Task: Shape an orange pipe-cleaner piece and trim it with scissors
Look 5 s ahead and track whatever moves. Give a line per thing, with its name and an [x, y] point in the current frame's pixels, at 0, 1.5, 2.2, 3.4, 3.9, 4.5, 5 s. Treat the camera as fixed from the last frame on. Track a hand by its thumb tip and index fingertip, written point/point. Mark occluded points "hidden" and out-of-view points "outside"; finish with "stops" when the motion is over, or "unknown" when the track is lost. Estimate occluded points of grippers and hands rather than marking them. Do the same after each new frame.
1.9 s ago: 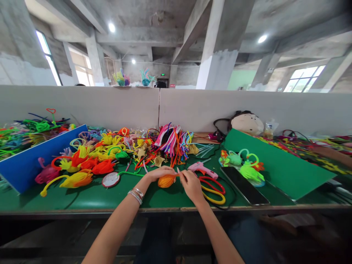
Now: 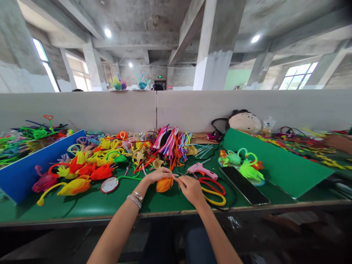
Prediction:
right hand: [177, 179]/[177, 183] [167, 170]/[169, 173] [166, 181]/[170, 179] [173, 179]/[175, 179] [171, 176]/[171, 176] [169, 171]/[170, 174] [170, 174]/[174, 177]

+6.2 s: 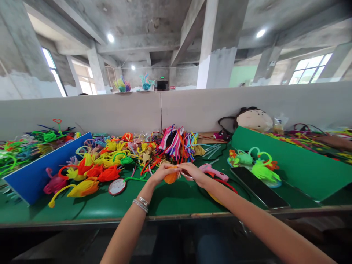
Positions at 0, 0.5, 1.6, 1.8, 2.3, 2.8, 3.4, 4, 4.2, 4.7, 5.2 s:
left hand: [178, 168]/[179, 174] [175, 164]/[177, 169] [180, 171]/[178, 176] [180, 170]/[177, 175] [180, 172]/[177, 176] [176, 165]/[177, 174] [177, 167]/[177, 178] [172, 162]/[174, 171] [173, 163]/[174, 171] [178, 169]/[174, 178] [178, 168]/[175, 177]
right hand: [177, 164]/[180, 173] [176, 167]/[177, 177] [178, 176]/[179, 183] [179, 176]/[178, 181] [178, 176]/[177, 182] [182, 173]/[181, 179] [178, 176]/[178, 184] [184, 173]/[180, 183] [184, 173]/[181, 181] [180, 175]/[178, 177] [186, 172]/[185, 180]

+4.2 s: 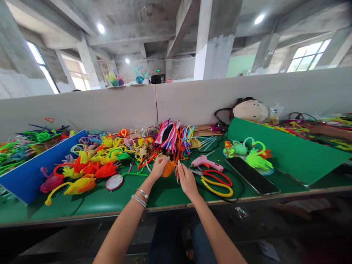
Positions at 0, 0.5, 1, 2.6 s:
left hand: [169, 156]/[170, 164] [174, 162]/[171, 171] [174, 161]/[172, 169] [170, 158]/[169, 167]
right hand: [179, 165]/[177, 173] [176, 167]/[174, 169] [181, 164]/[181, 172] [172, 170]/[174, 177]

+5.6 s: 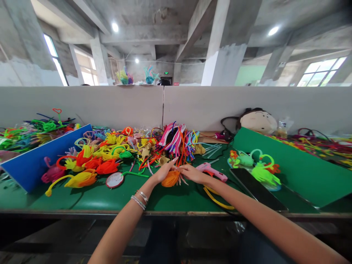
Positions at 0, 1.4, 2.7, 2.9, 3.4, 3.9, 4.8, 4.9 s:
orange pipe-cleaner piece: [171, 178] [173, 178] [172, 175] [174, 175] [169, 186] [170, 189] [170, 179] [171, 179]
right hand: [176, 168]/[180, 178] [176, 169]/[179, 171] [178, 167]/[179, 178] [185, 161]/[186, 174] [179, 188]/[180, 185] [176, 190]/[180, 189] [175, 173]/[177, 177] [175, 172]/[178, 177]

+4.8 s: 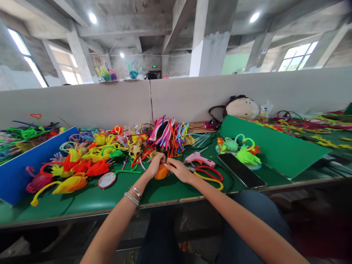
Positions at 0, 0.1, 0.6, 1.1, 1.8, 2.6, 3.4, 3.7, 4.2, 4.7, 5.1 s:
right hand: [165, 165]/[168, 169] [166, 164]/[169, 169] [166, 167]/[168, 168] [168, 165]/[168, 168] [167, 165]/[168, 167] [165, 170]/[168, 167] [168, 166]/[168, 169] [171, 159]/[170, 164] [168, 162]/[169, 166] stops

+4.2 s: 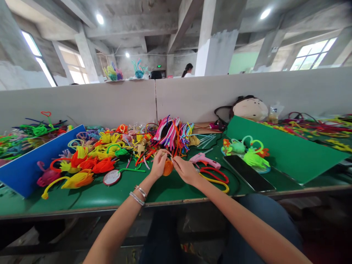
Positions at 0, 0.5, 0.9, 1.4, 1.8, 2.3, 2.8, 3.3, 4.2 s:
left hand: [167, 153]/[169, 154] [169, 154]/[171, 155] [169, 155]/[171, 156] [168, 154]/[171, 156] [170, 155]/[172, 157] [171, 156]/[173, 158] [172, 158]/[174, 159] [168, 152]/[170, 157] [177, 161]/[171, 164]
right hand: [173, 162]/[174, 165] [172, 163]/[173, 167] [172, 164]/[174, 167] [173, 164]/[174, 168] [172, 166]/[175, 169] [174, 166]/[176, 168] [174, 166]/[176, 170] [211, 178]/[210, 171] [209, 177]/[213, 173]

